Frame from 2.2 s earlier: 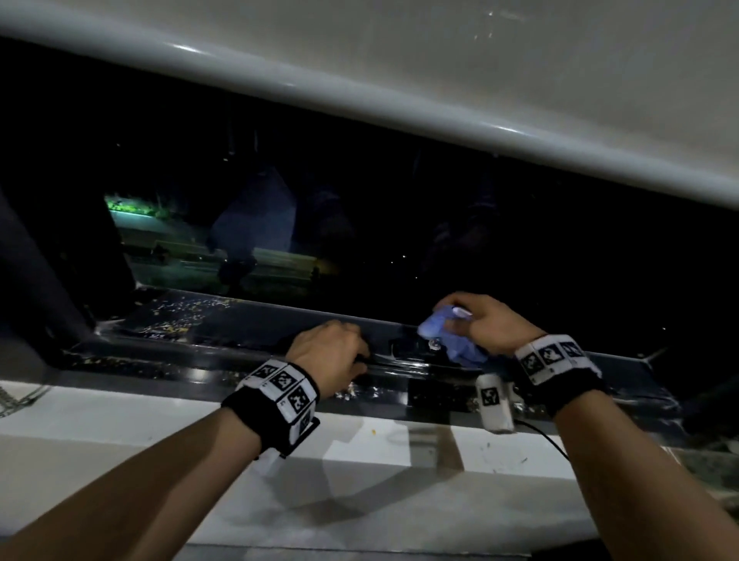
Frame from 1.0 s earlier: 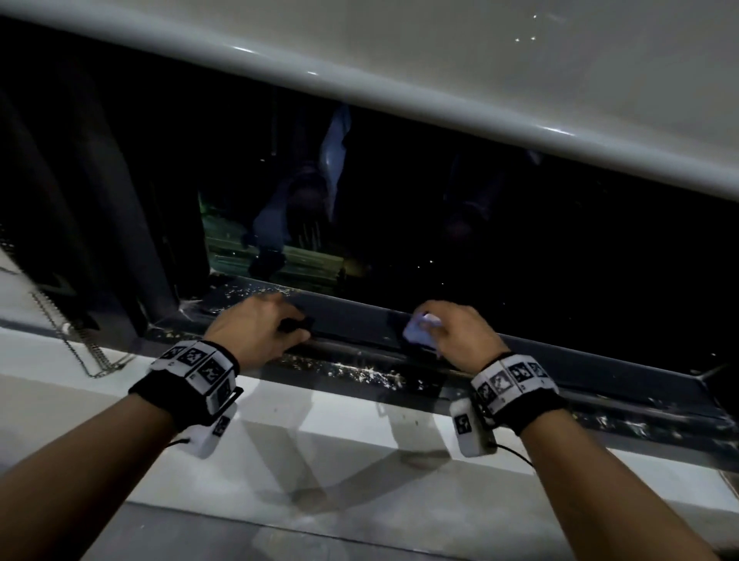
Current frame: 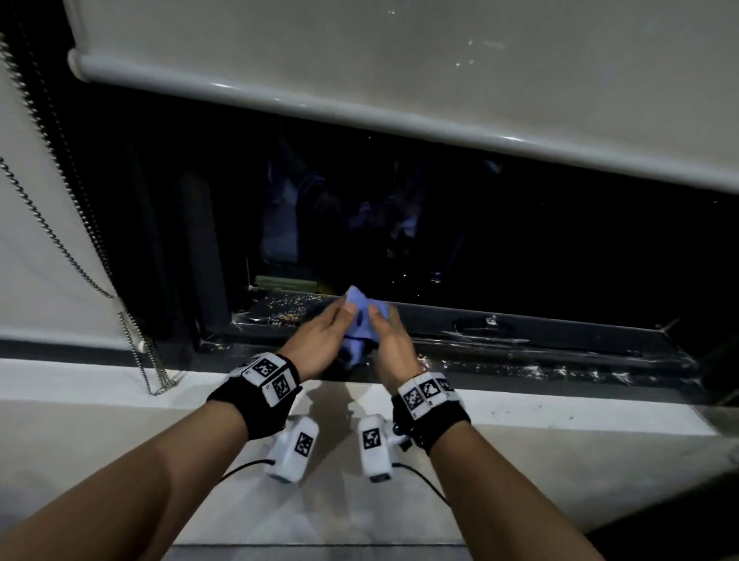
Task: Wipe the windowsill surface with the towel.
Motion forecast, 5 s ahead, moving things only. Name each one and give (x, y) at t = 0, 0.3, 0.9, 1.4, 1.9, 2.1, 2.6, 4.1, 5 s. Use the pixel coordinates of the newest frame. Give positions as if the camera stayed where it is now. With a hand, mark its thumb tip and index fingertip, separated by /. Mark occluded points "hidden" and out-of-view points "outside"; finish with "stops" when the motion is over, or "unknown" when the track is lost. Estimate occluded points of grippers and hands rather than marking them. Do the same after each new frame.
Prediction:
small blue towel: (361, 320) (366, 329) (457, 322) (421, 325) (378, 321) (357, 326) (332, 322) (345, 331) (326, 310)
left hand: (353, 302)/(361, 300) (372, 315)/(362, 304) (458, 325)/(449, 319) (424, 335)/(415, 326) (378, 327)/(382, 322) (360, 331)/(359, 332) (328, 334)/(328, 328) (280, 324)/(280, 313) (262, 329)/(260, 330)
right hand: (366, 308)/(360, 305) (401, 336)/(384, 331) (500, 356)/(505, 327) (458, 343)/(449, 318) (435, 340)/(430, 323) (434, 338)/(429, 321) (435, 343)/(430, 320) (351, 337)/(341, 323) (313, 312)/(321, 313)

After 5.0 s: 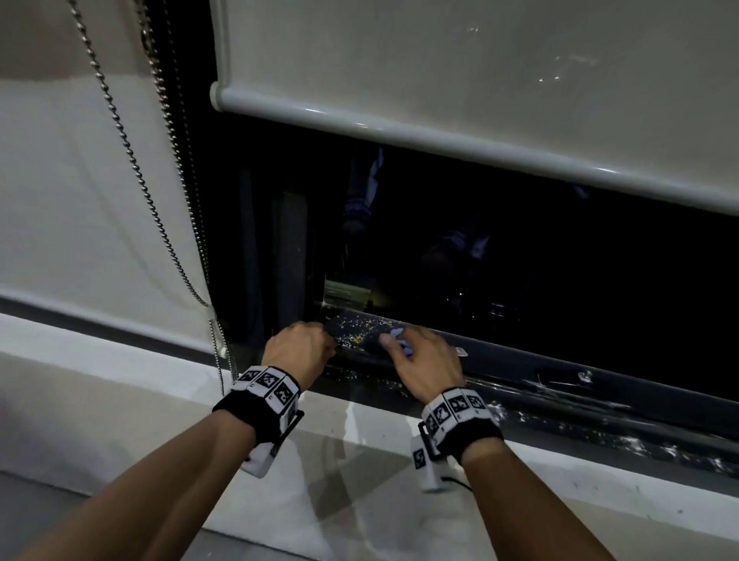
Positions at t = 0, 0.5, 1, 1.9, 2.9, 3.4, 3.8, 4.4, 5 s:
small blue towel: (400, 340) (388, 344) (379, 349) (369, 331) (353, 320) (333, 321) (335, 311) (327, 326) (356, 319)
left hand: (332, 350)/(330, 349) (332, 348)/(331, 349) (335, 353)/(338, 345) (296, 303)/(292, 245) (294, 311)/(295, 269) (296, 321)/(292, 275) (286, 328)/(293, 276) (285, 331)/(294, 275) (301, 321)/(296, 278)
right hand: (387, 341)/(393, 342) (389, 353)/(385, 336) (379, 362)/(369, 348) (376, 339)/(359, 330) (363, 323)/(351, 310) (331, 326)/(327, 315) (341, 316)/(338, 309) (332, 333)/(322, 331) (359, 324)/(352, 316)

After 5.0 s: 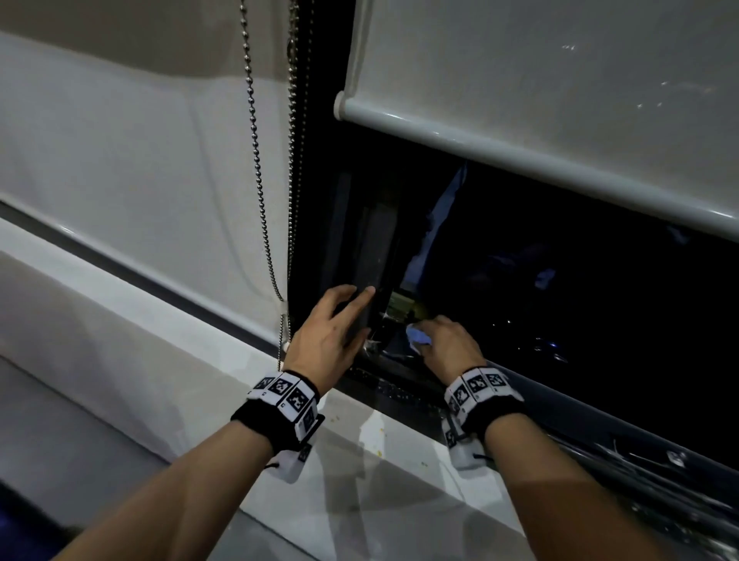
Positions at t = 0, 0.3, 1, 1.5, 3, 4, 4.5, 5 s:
small blue towel: (417, 338) (395, 350) (392, 331) (388, 342) (406, 359) (432, 349) (382, 368) (430, 355)
left hand: (365, 331)/(369, 287) (366, 316)/(368, 287) (363, 322)/(370, 267) (363, 321)/(371, 267) (362, 317)/(372, 269) (358, 315)/(372, 268) stops
right hand: (419, 343)/(413, 334) (394, 356)/(388, 350) (400, 341)/(393, 331) (394, 348)/(384, 342) (419, 360)/(401, 358) (442, 357)/(425, 338) (389, 378)/(376, 369) (442, 363)/(426, 347)

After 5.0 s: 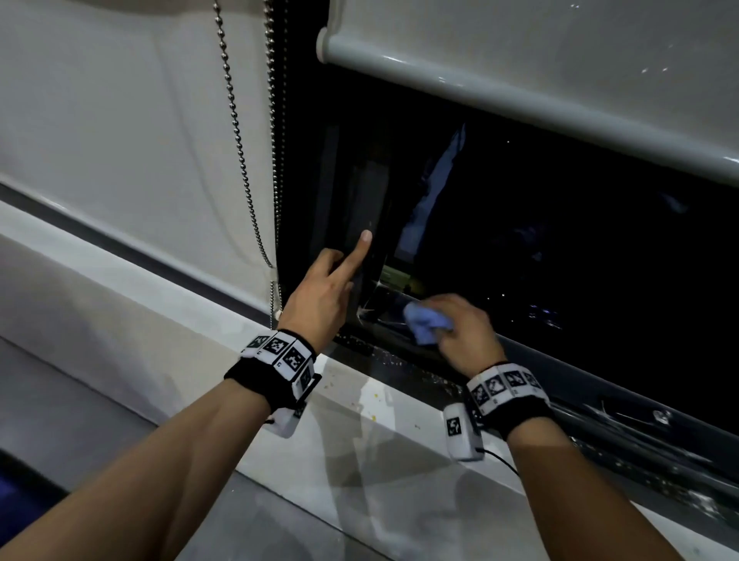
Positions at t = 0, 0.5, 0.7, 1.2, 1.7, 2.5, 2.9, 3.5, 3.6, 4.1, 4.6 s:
small blue towel: (424, 322) (451, 326) (402, 333) (391, 291) (410, 289) (457, 340) (465, 361) (573, 387) (595, 394) (560, 392) (467, 394)
left hand: (348, 284)/(364, 233) (351, 287)/(363, 232) (351, 286)/(363, 232) (351, 288)/(365, 232) (352, 286)/(363, 232) (369, 332)/(378, 329) (362, 344)/(381, 327) (373, 350)/(384, 324) (386, 356)/(398, 331) (392, 365)/(405, 330) (455, 387)/(450, 365)
right hand: (436, 330)/(419, 314) (450, 342)/(432, 317) (420, 347)/(398, 325) (401, 302)/(393, 289) (427, 300)/(407, 288) (463, 349)/(439, 331) (476, 371)/(451, 349) (573, 394)/(565, 368) (605, 407)/(607, 390) (561, 398)/(548, 376) (477, 383)/(469, 365)

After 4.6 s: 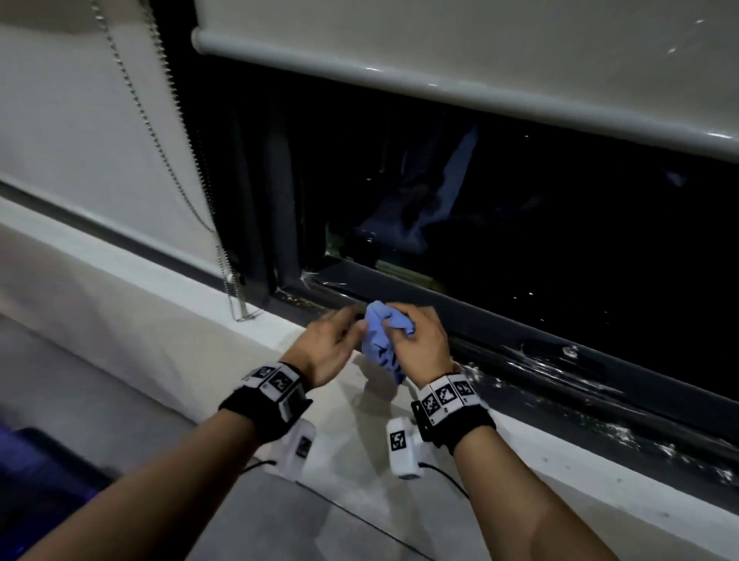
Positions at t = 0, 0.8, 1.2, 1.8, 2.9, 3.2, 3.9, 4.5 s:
small blue towel: (385, 334) (267, 290) (289, 293) (307, 307) (289, 297) (287, 293) (299, 298) (320, 310)
left hand: (363, 322)/(367, 308) (266, 293)/(270, 290) (282, 307)/(292, 300) (293, 318)/(304, 316) (279, 310)/(290, 305) (279, 307)/(291, 305) (291, 308)/(302, 307) (306, 317)/(317, 317)
right hand: (392, 324)/(386, 309) (368, 304)/(366, 291) (377, 315)/(386, 298) (380, 315)/(394, 293) (342, 313)/(344, 280) (341, 317)/(352, 281) (376, 322)/(393, 287) (373, 317)/(390, 285)

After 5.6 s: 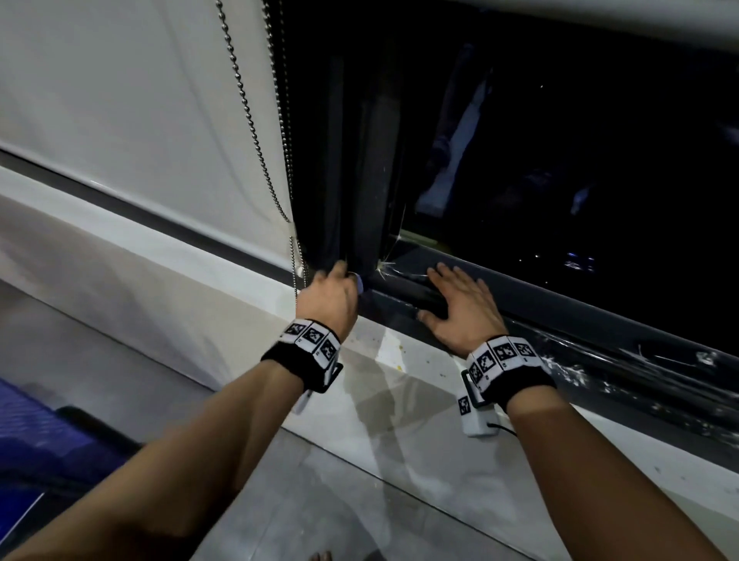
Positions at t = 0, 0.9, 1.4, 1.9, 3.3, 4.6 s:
small blue towel: (357, 283) (410, 309) (418, 315) (448, 337) (526, 364) (361, 295)
left hand: (344, 297)/(356, 294) (411, 321)/(417, 321) (408, 329)/(420, 333) (446, 342)/(448, 342) (513, 376)/(521, 384) (357, 302)/(354, 308)
right hand: (420, 310)/(432, 266) (490, 318)/(501, 289) (509, 334)/(522, 296) (531, 340)/(544, 302) (566, 369)/(582, 317) (532, 350)/(551, 307)

